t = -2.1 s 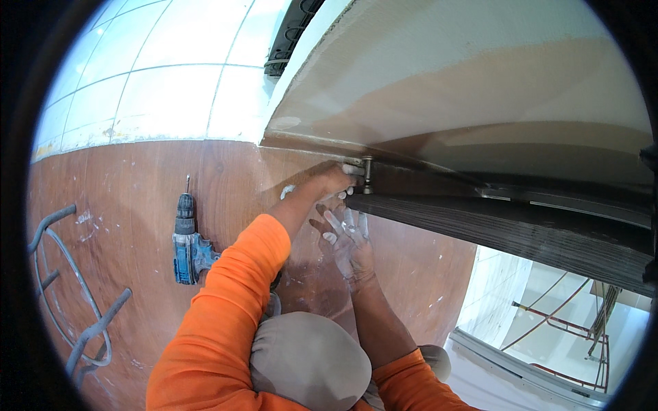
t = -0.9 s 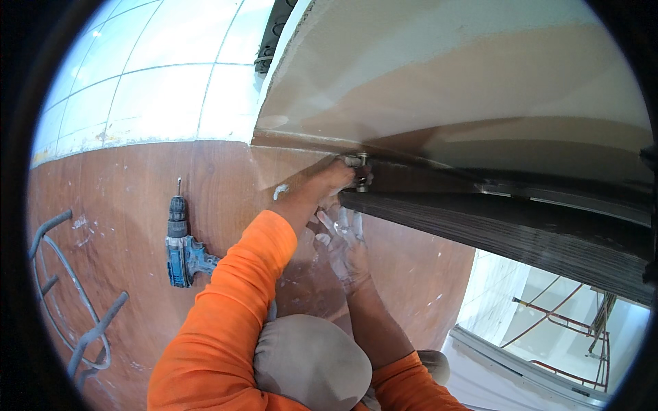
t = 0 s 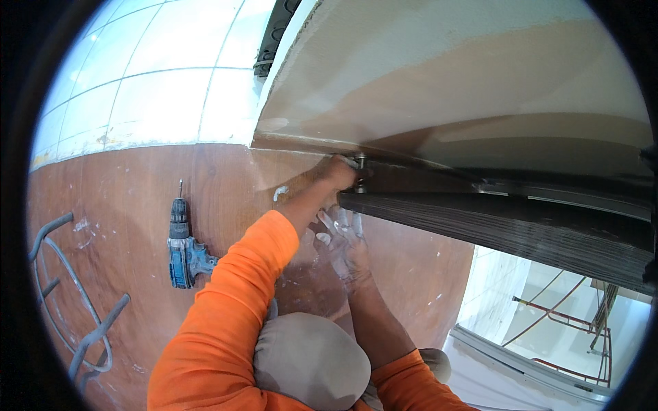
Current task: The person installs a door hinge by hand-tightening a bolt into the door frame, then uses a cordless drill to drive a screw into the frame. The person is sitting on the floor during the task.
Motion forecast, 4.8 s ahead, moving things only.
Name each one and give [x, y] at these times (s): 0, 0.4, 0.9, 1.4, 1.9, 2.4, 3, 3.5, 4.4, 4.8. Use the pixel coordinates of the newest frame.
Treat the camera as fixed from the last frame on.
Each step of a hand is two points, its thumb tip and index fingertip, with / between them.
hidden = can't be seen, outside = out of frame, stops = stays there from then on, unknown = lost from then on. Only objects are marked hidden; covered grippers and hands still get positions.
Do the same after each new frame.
left hand: [373, 177]/[352, 167] [380, 173]/[364, 171] [361, 174]/[352, 167] [368, 181]/[356, 173] [359, 181]/[351, 174] [362, 180]/[356, 178] [366, 184]/[356, 177] [365, 181]/[344, 173] stops

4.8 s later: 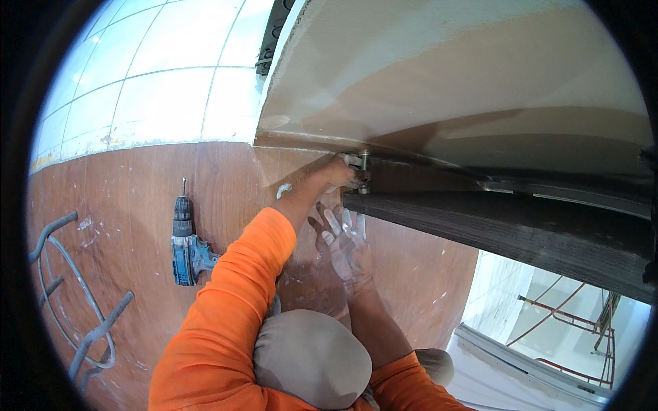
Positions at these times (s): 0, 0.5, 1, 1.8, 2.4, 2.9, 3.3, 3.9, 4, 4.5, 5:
dark wood-grain door: [504, 226] [504, 226] [504, 226] [504, 226] [504, 226] [504, 226] [504, 226] [514, 242] [514, 256] [514, 276] [514, 269]
left hand: [371, 174]/[362, 170] [357, 172]/[352, 175] [353, 168]/[348, 169] [356, 162]/[349, 165] [352, 161]/[350, 166] [358, 158]/[351, 167] [360, 170]/[346, 169] [368, 194]/[365, 183] [367, 189]/[365, 184] [365, 175]/[365, 178] [347, 169]/[349, 169]
right hand: [351, 228]/[357, 205] [353, 220]/[356, 198] [349, 230]/[357, 206] [349, 264]/[355, 244] [348, 271]/[356, 252] [344, 272]/[354, 253] [344, 269]/[355, 249] [353, 256]/[371, 241] [358, 252]/[372, 236] [353, 256]/[377, 240] [345, 255]/[372, 238]

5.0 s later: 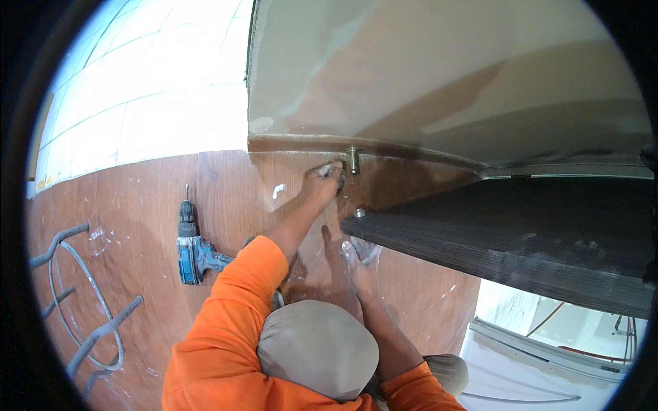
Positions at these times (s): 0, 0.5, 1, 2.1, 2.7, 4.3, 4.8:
dark wood-grain door: [504, 232] [494, 183] [494, 204] [492, 192] [487, 182] [485, 188] [486, 189]
left hand: [338, 168]/[341, 168] [325, 173]/[328, 171] [326, 175]/[329, 173] [330, 175]/[332, 174] [332, 172]/[336, 169] [354, 168]/[353, 169] [362, 171]/[348, 169]
right hand: [343, 248]/[369, 231] [342, 218]/[379, 200] [342, 228]/[377, 206] [351, 219]/[387, 204] [353, 210]/[388, 194] [353, 217]/[380, 198] [353, 216]/[380, 199]

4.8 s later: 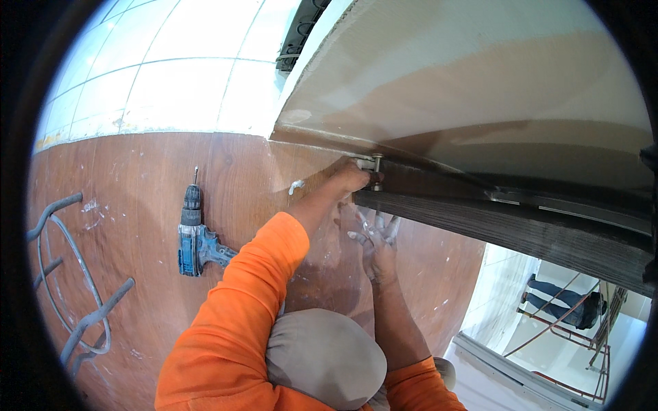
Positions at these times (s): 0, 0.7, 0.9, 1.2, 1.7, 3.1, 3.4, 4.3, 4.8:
left hand: [385, 179]/[369, 172] [376, 178]/[374, 176] [368, 174]/[361, 173] [370, 170]/[367, 171] [371, 168]/[372, 165] [361, 157]/[363, 157] [362, 158]/[363, 157] [366, 177]/[352, 167] [372, 190]/[366, 172]
right hand: [370, 226]/[398, 210] [369, 226]/[398, 208] [368, 223]/[398, 207] [369, 224]/[399, 207] [359, 239]/[390, 225] [367, 225]/[396, 208] [369, 225]/[396, 210] [346, 264]/[351, 248] [347, 261]/[356, 246]

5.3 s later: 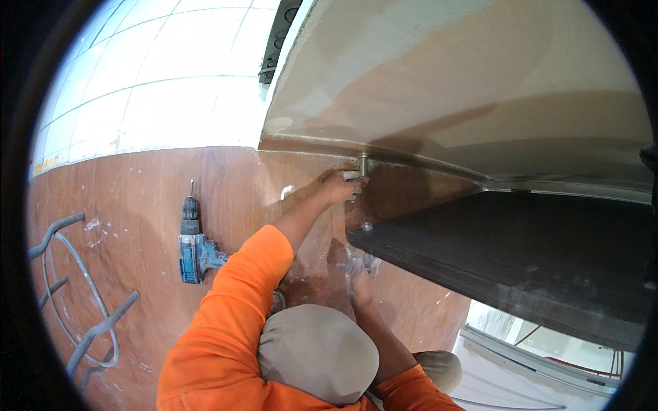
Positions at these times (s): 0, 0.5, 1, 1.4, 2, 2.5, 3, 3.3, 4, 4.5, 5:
dark wood-grain door: [512, 251] [513, 253] [511, 252] [510, 257] [511, 257] [510, 254] [518, 260] [524, 266] [523, 284] [515, 294] [516, 301]
metal door stopper: [363, 166] [363, 165] [362, 165] [361, 166] [363, 166] [363, 165] [359, 164] [357, 163] [355, 160] stops
left hand: [368, 182]/[361, 178] [370, 168]/[363, 176] [362, 170]/[358, 173] [363, 170]/[360, 172] [364, 170]/[364, 169] [359, 167]/[359, 168] [354, 160]/[355, 162] [351, 161]/[355, 161] [344, 157]/[351, 159] [340, 155]/[345, 157] [346, 157]/[350, 161]
right hand: [356, 254]/[369, 243] [353, 259]/[368, 243] [352, 258]/[370, 243] [352, 259]/[368, 242] [353, 257]/[367, 243] [352, 256]/[367, 241] [348, 255]/[364, 237] [348, 255]/[361, 239] [357, 255]/[356, 253] [356, 260]/[363, 258] [364, 275]/[370, 275]

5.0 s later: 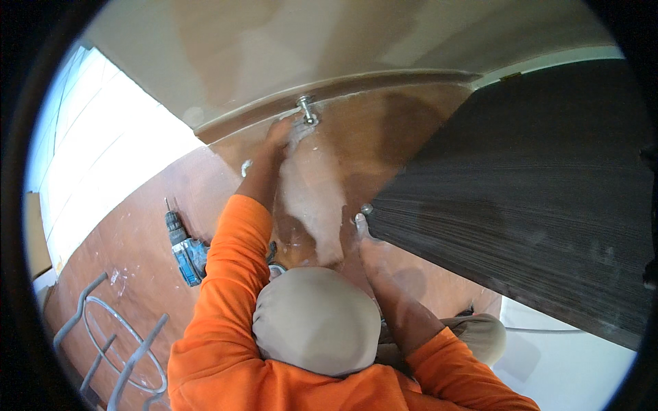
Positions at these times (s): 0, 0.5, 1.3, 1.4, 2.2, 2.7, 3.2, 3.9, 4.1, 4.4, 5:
dark wood-grain door: [524, 189] [531, 188] [506, 187] stops
right hand: [358, 219]/[370, 218] [371, 228]/[370, 232] [351, 221]/[350, 219] [343, 215]/[343, 212] [332, 149]/[328, 147] [316, 125]/[306, 131] [308, 126]/[299, 131] [310, 126]/[301, 133] [307, 127]/[305, 134] [306, 120]/[305, 122] [308, 121]/[307, 120]

